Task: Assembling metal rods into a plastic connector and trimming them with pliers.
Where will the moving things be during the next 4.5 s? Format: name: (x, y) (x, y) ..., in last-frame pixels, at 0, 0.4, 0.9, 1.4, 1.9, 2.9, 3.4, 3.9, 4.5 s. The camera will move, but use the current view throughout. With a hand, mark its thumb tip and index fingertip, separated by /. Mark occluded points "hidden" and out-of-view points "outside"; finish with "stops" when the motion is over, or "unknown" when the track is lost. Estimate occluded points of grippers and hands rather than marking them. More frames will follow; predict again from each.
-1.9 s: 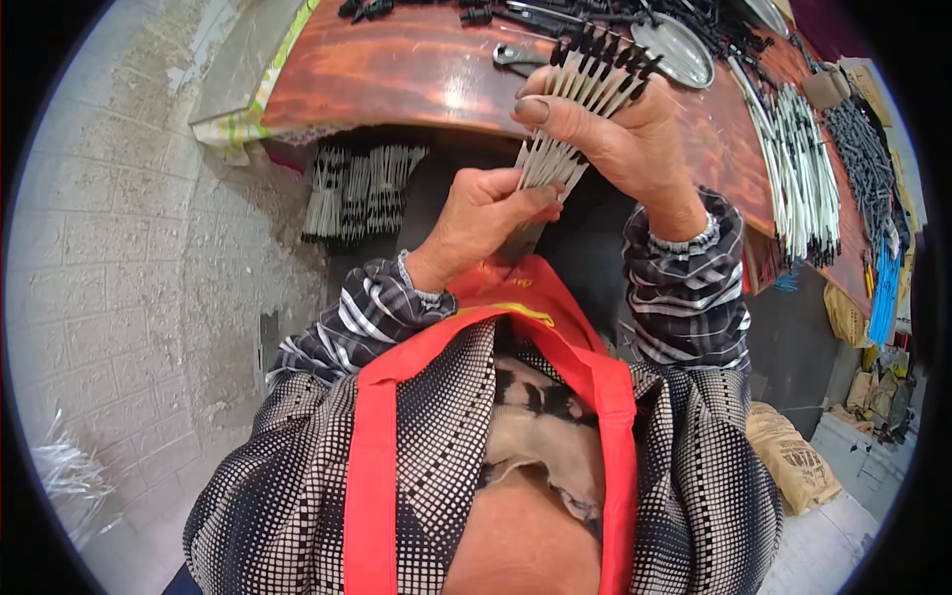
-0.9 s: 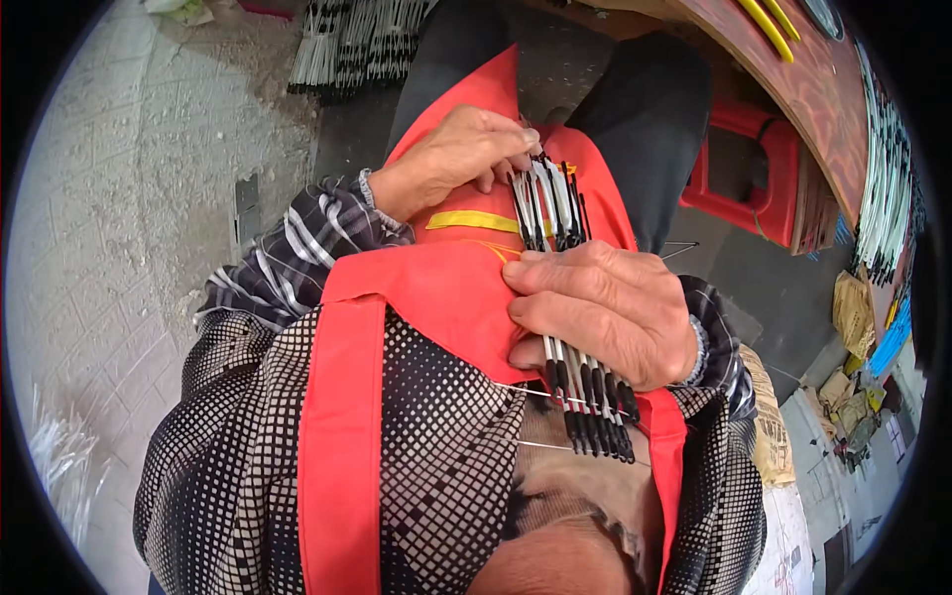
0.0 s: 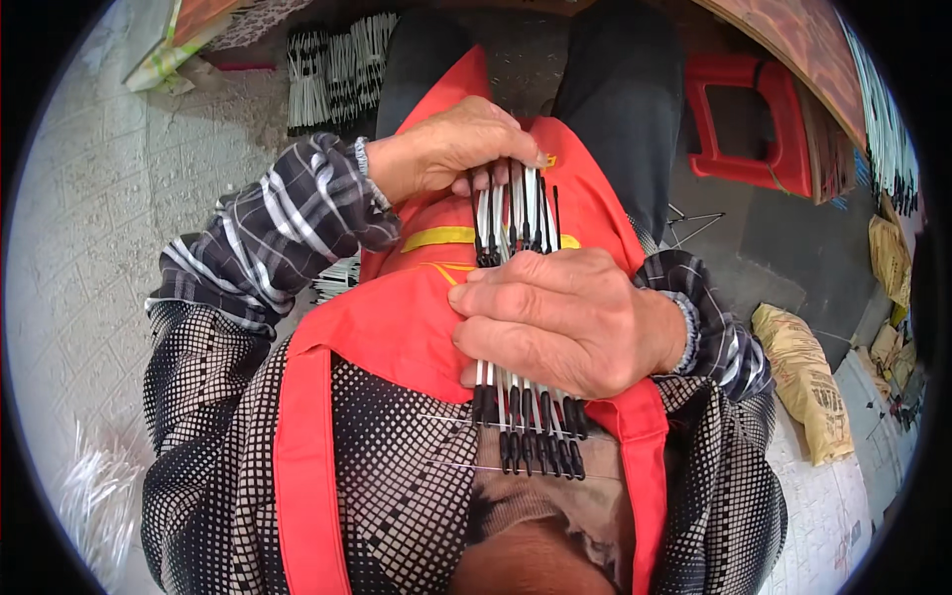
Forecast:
bundle of black and white umbrella ribs: (524, 290) (514, 287) (514, 283) (509, 281) (496, 282) (499, 296) (503, 293) (503, 277) (500, 262)
left hand: (542, 157)/(519, 166) (509, 110)/(516, 93) (502, 92)/(502, 67) (494, 112)/(520, 129) (504, 131)/(525, 152) (504, 127)/(527, 142) (509, 118)/(532, 133) (533, 137)/(564, 164) (542, 179)/(579, 182)
right hand: (487, 360)/(478, 324) (486, 360)/(475, 326) (486, 349)/(478, 313) (496, 349)/(468, 319) (507, 371)/(465, 331) (521, 123)/(542, 132) (536, 91)/(567, 107) (514, 81)/(552, 93) (460, 132)/(467, 100)

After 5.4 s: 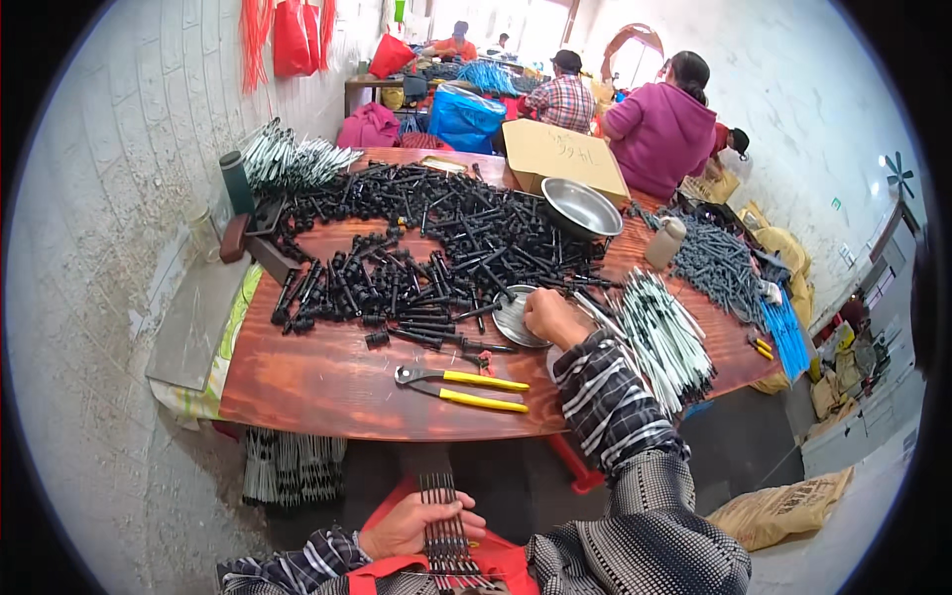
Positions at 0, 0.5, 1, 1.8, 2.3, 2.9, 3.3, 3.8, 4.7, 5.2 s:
bundle of black and white umbrella ribs: (446, 547) (449, 555) (459, 579) (463, 576) (464, 574) (464, 575) (464, 575) (466, 575) (466, 572) (460, 555)
thin metal wire: hidden hidden (479, 492) (469, 488) (468, 487) (472, 487) (469, 489) (462, 489) (441, 489) (428, 475)
left hand: (453, 505)/(470, 502) (455, 513)/(473, 503) (471, 520)/(484, 509) (477, 518)/(492, 505) (479, 518)/(494, 505) (477, 513)/(496, 507) (476, 511)/(500, 514) (475, 513)/(502, 519) (475, 520)/(497, 533) (451, 488)/(469, 508)
right hand: (531, 312)/(529, 311) (547, 316)/(543, 315) (505, 501)/(491, 491) (502, 492)/(484, 483) (504, 489)/(478, 478) (510, 488)/(471, 480) (502, 493)/(463, 480) (508, 489)/(458, 483) (482, 497)/(439, 468) (483, 589)/(434, 562)

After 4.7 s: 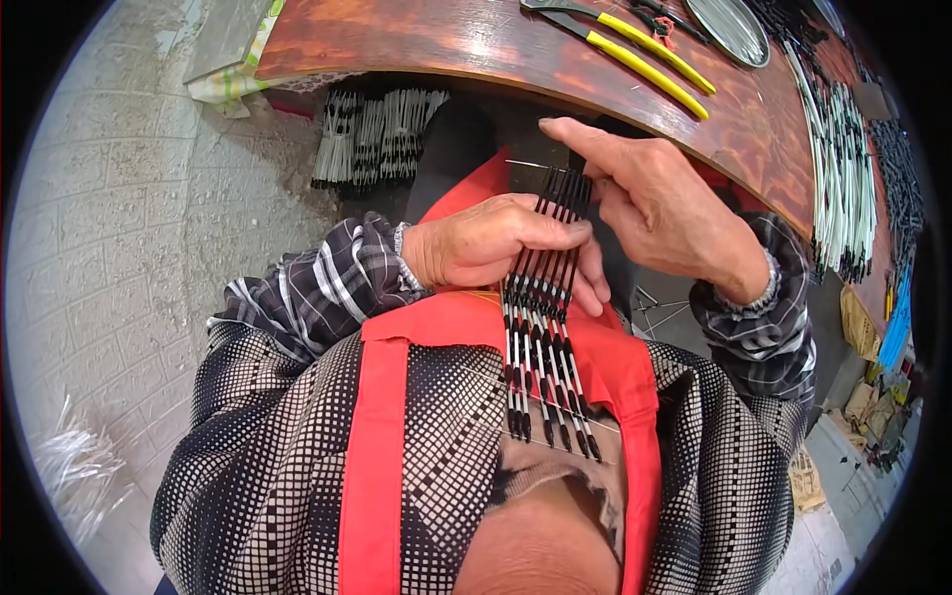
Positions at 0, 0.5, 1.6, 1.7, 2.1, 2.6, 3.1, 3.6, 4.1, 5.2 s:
bundle of black and white umbrella ribs: (538, 312) (542, 283) (539, 237) (533, 237) (528, 293) (559, 179) (557, 121) (558, 124) (566, 118) (562, 130)
thin metal wire: (550, 168) (538, 141) (532, 126) (532, 131) hidden hidden hidden hidden hidden hidden
left hand: (583, 235)/(603, 270) (563, 175)/(579, 213) (578, 169)/(578, 197) (571, 176)/(563, 200) (496, 264)/(482, 238) (523, 172)/(519, 195) (503, 93)/(501, 104) (542, 55)/(540, 24) (540, 32)/(546, 14) outside
right hand: (606, 204)/(558, 135) (552, 356)/(501, 286) (519, 310)/(503, 267) (514, 311)/(498, 270) (517, 316)/(505, 279) (536, 180)/(524, 158) (533, 71)/(529, 71) (526, 76)/(527, 70) (532, 80)/(535, 70) (533, 95)/(541, 74)

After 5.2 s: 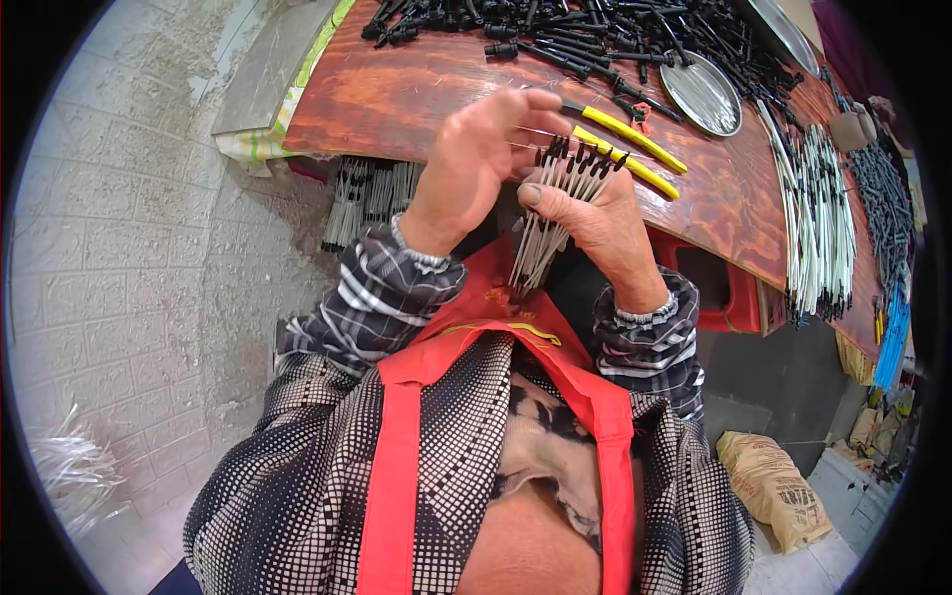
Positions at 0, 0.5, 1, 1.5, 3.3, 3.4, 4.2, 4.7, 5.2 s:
black threaded plastic connector: (501, 51) (501, 51) (501, 51) (501, 51) (501, 51) (501, 51) (470, 80) (495, 81) (501, 100)
left hand: (480, 72)/(555, 102) (540, 154)/(545, 126) (544, 157)/(546, 135) (552, 159)/(552, 135) (486, 83)/(521, 96) (477, 72)/(505, 79) (468, 79)/(482, 70) (492, 83)/(499, 65) (471, 91)/(502, 57)
right hand: (527, 193)/(534, 172) (533, 188)/(537, 169) (538, 183)/(538, 170) (545, 173)/(546, 172) (548, 181)/(548, 173) (547, 181)/(547, 175) (540, 181)/(538, 181) (539, 183)/(536, 181) (521, 181)/(519, 167)

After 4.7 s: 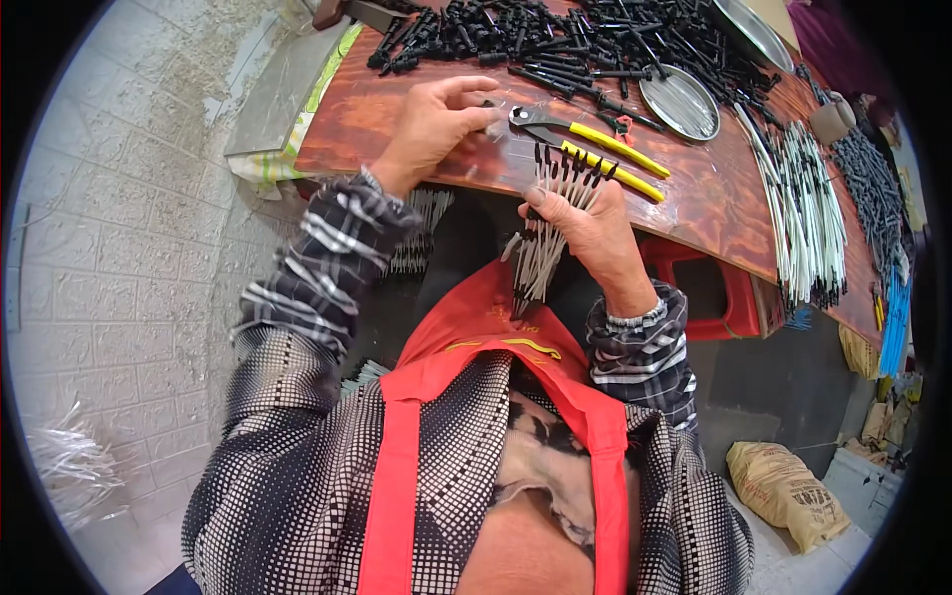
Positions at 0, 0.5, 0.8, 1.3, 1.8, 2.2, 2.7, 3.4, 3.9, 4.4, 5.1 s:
bundle of black and white umbrella ribs: (547, 231) (533, 233) (529, 236) (532, 233) (532, 233) (532, 233) (532, 233) (530, 229) (526, 228) (529, 226) (535, 219)
black threaded plastic connector: (488, 106) (491, 121) (483, 119) (479, 114) (482, 109) (490, 113) (494, 117) (504, 124) (507, 126) (507, 128) (498, 134)
left hand: (485, 107)/(491, 91) (465, 112)/(492, 81) (458, 107)/(483, 87) (460, 103)/(489, 83) (457, 98)/(482, 76) (465, 98)/(490, 80) (465, 107)/(494, 88) (480, 108)/(511, 104) (480, 109)/(512, 103) (483, 129)/(514, 106) (509, 159)/(509, 115)
right hand: (530, 194)/(528, 194) (513, 191)/(512, 181) (509, 193)/(506, 180) (511, 194)/(512, 185) (511, 195)/(512, 186) (511, 194)/(512, 185) (511, 193)/(508, 179) stops

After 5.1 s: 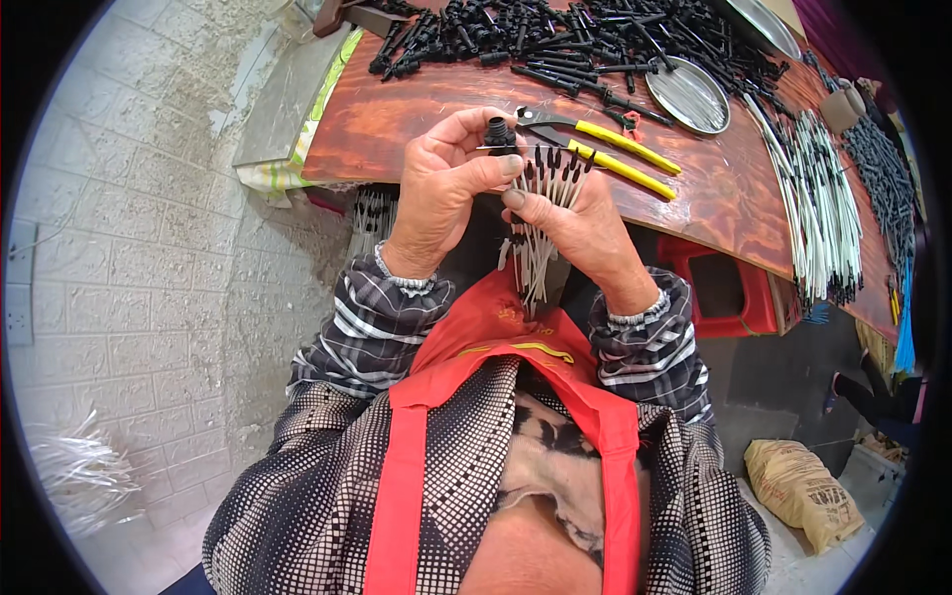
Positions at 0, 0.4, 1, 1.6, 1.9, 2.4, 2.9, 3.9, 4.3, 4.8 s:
left hand: (511, 163)/(510, 119) (517, 163)/(507, 124) (523, 172)/(516, 131) (518, 152)/(513, 116) (496, 141)/(495, 112) (483, 136)/(488, 114) (477, 136)/(486, 116) (495, 153)/(501, 119) stops
right hand: (509, 196)/(508, 178) (516, 201)/(519, 203) (518, 210)/(525, 221) (513, 196)/(517, 201) (506, 186)/(503, 186) (507, 183)/(502, 186) (507, 192)/(505, 193) (509, 196)/(505, 206) stops

